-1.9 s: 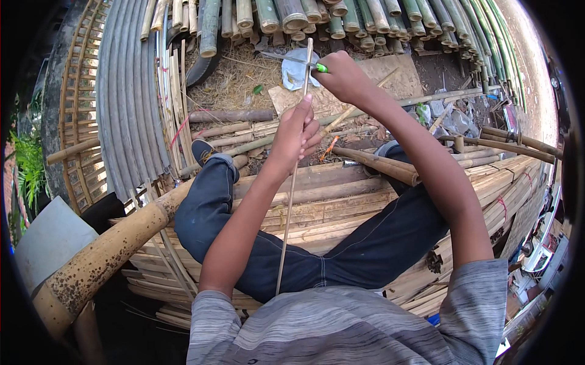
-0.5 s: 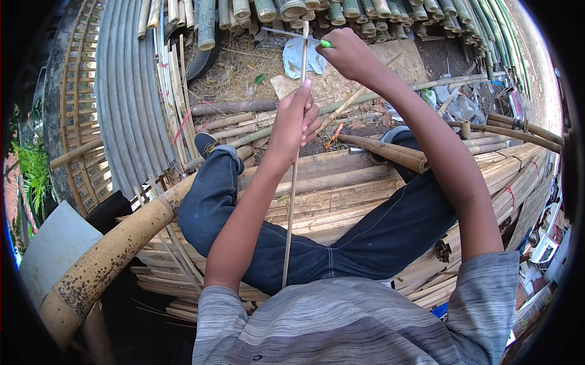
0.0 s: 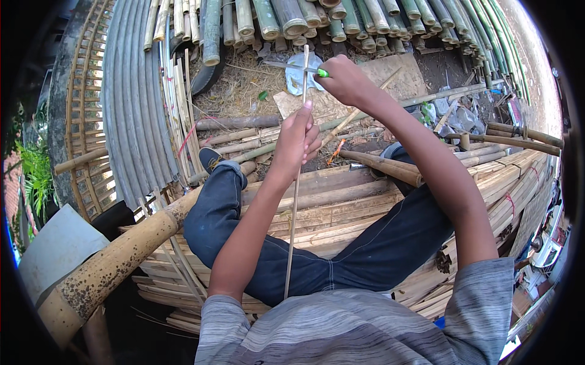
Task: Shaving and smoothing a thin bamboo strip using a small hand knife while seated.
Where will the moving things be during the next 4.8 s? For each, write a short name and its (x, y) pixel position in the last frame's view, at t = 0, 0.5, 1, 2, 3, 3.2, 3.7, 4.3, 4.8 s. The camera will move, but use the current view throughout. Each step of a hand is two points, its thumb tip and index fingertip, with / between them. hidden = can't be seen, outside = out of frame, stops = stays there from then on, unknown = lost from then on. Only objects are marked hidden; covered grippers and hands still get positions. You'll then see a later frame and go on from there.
thin bamboo strip: (298, 172) (300, 177) (298, 178) (304, 159) (313, 121) (330, 128) (306, 163) (305, 141) (291, 175)
small knife with green handle: (316, 71) (317, 71) (311, 82) (313, 85) (346, 19) (372, 12) (338, 41) (331, 66) (309, 95)
left hand: (308, 103)/(310, 127) (310, 111)/(313, 135) (304, 116)/(309, 141) (312, 101)/(317, 123) (313, 114)/(320, 131) (333, 130)/(340, 147) (322, 126)/(326, 138) (316, 143)/(306, 152) (317, 159)/(305, 162)
right hand: (317, 71)/(329, 73) (320, 73)/(328, 77) (318, 81)/(326, 83) (317, 90)/(327, 92) (326, 25)/(336, 36) (355, 11)/(345, 14) (341, 61)/(339, 70) (328, 80)/(335, 83) (316, 94)/(326, 94)

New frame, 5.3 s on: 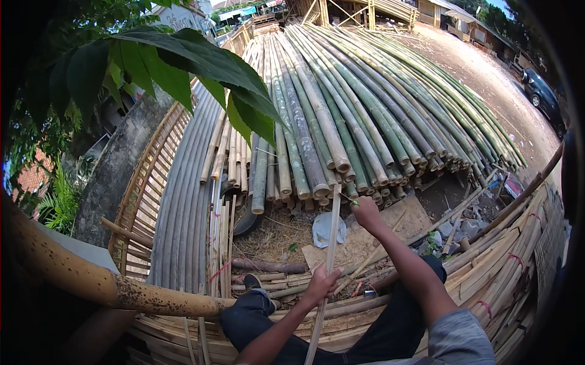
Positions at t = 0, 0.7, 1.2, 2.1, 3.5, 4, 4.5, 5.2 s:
thin bamboo strip: (328, 274) (315, 270) (318, 274) (308, 275) (304, 277) (306, 269) (310, 255) (315, 272)
small knife with green handle: (353, 201) (352, 175) (279, 70) (116, 226) hidden (170, 199) (359, 209) (333, 219)
leafy tree branch: (187, 68) (187, 68) (170, 65) (82, 201) (57, 197) (188, 29) stops
left hand: (340, 269)/(333, 272) (323, 251)/(319, 258) (323, 251)/(321, 257) (312, 242)/(310, 250) (306, 250)/(308, 255) (306, 246)/(309, 254) (313, 248)/(314, 255) (321, 243)/(320, 251)
right hand: (348, 210)/(352, 213) (335, 175)/(343, 188) (212, 95)/(252, 103) (115, 237)/(119, 236) (76, 259)/(73, 255) (162, 212)/(162, 219) (348, 214)/(350, 221) (328, 226)/(334, 226)

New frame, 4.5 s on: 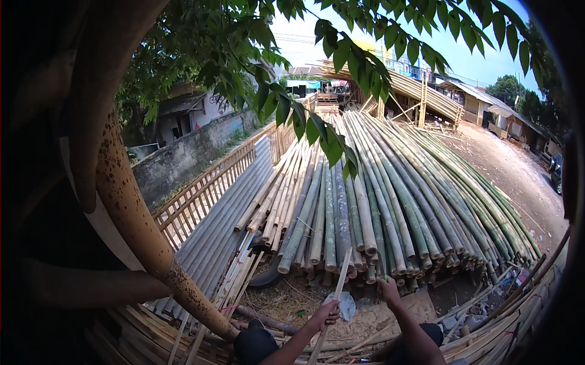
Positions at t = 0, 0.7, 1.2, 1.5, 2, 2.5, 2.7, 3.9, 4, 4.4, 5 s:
thin bamboo strip: (335, 306) (335, 319) (320, 338) (314, 351) (316, 348) (323, 338) (336, 323) (328, 330) (326, 331) (330, 330) (327, 334)
small knife with green handle: (384, 276) (360, 283) (335, 309) (334, 310) (353, 299) (341, 296) (364, 273) (353, 293) (342, 304) (357, 285) (344, 300)
left hand: (339, 300)/(337, 306) (347, 297)/(344, 304) (324, 344)/(322, 345) outside/(310, 361) (324, 354)/(315, 340) (333, 328)/(334, 328) (343, 307)/(344, 310) (343, 321)/(338, 320) (341, 321)/(336, 320) (344, 322)/(338, 319) (342, 325)/(338, 323)
right hand: (375, 278)/(375, 284) (355, 287)/(359, 289) (329, 318)/(333, 313) (326, 318)/(330, 315) (343, 304)/(353, 301) (336, 305)/(342, 301) (355, 281)/(362, 278) (353, 296)/(357, 300) (345, 304)/(348, 306) (358, 289)/(361, 293) (353, 297)/(357, 299)

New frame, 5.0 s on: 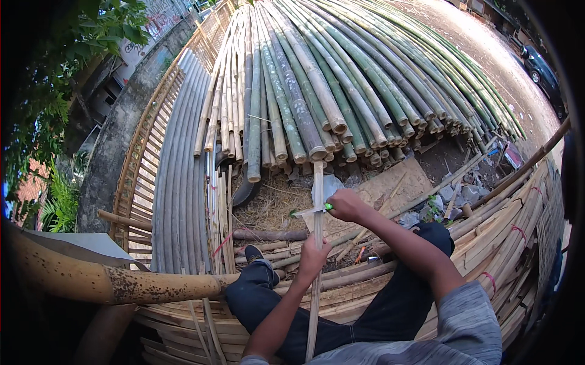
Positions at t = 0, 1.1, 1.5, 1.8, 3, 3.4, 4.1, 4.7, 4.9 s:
thin bamboo strip: (317, 259) (321, 259) (320, 254) (323, 256) (329, 264) (309, 250) (319, 253) stops
small knife with green handle: (324, 207) (331, 207) (331, 206) (328, 214) (354, 177) (330, 190) (323, 211) (330, 185) (321, 214)
left hand: (331, 243)/(326, 242) (316, 221)/(328, 229) (330, 223)/(329, 230) (335, 232)/(324, 233) (344, 251)/(334, 250) (314, 221)/(313, 225) (334, 238)/(326, 238) (333, 239)/(323, 240) (331, 241)/(320, 241)
right hand: (334, 202)/(341, 202) (334, 210)/(340, 208) (330, 210)/(338, 209) (331, 214)/(339, 214) (357, 181)/(362, 183) (329, 196)/(336, 197) (325, 209)/(331, 209) (335, 188)/(339, 189) (327, 214)/(331, 211)

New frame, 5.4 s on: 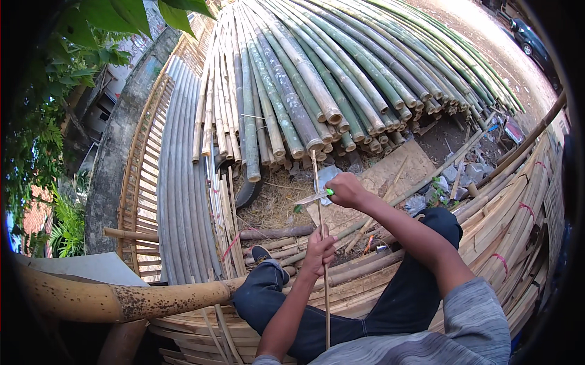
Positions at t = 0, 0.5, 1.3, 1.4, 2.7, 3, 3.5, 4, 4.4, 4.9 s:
thin bamboo strip: (324, 248) (326, 252) (365, 257) (343, 258) (323, 235) (327, 233) (327, 228) (326, 225) (331, 231) (338, 232)
small knife with green handle: (325, 193) (326, 194) (362, 155) (356, 151) (327, 198) (330, 182) (326, 190) (331, 176) (333, 178) (346, 166)
left hand: (335, 237)/(324, 236) (340, 244)/(329, 243) (372, 267)/(361, 263) (356, 253)/(347, 252) (334, 224)/(327, 229) (337, 227)/(330, 231) (336, 228)/(329, 233) (337, 224)/(328, 227) (343, 227)/(334, 227) (349, 231)/(339, 233)
right hand: (330, 193)/(333, 192) (329, 191)/(335, 191) (361, 157)/(367, 160) (352, 157)/(360, 158) (329, 199)/(335, 196) (333, 185)/(339, 183) (332, 192)/(336, 190) (334, 179)/(341, 180) (336, 181)/(342, 180) (345, 167)/(350, 168)

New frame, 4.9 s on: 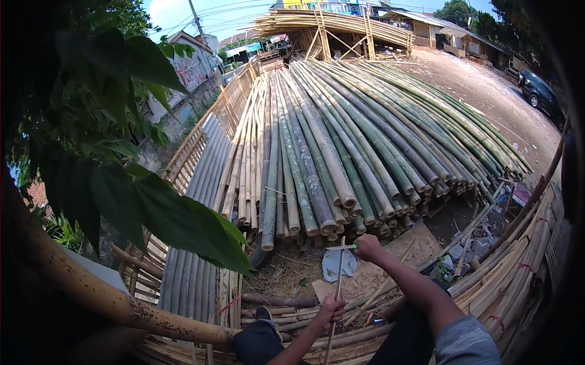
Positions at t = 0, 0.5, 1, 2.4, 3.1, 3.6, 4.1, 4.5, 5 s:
thin bamboo strip: (336, 299) (328, 309) (333, 315) (333, 316) (323, 309) (322, 322) (295, 336) (288, 354) outside
small knife with green handle: (351, 246) (338, 258) (352, 241) (352, 245) (329, 269) (369, 227) (341, 247) (275, 290) (174, 255)
leafy tree branch: (151, 210) (151, 210) (151, 210) (151, 210) (151, 210) (151, 210) (151, 210) (151, 210) (216, 92)
left hand: (346, 300)/(337, 301) (340, 301)/(332, 301) (346, 304)/(336, 304) (347, 301)/(340, 303) (321, 285)/(324, 298) (325, 303)/(327, 314) (285, 333)/(297, 334) (253, 317)/(249, 310) (48, 55)/(57, 50)
right hand: (350, 247)/(354, 248) (343, 260)/(349, 259) (354, 243)/(358, 243) (352, 252)/(358, 251) (332, 271)/(337, 270) (371, 232)/(376, 233) (339, 253)/(347, 253) (270, 300)/(285, 293) (162, 272)/(197, 277)

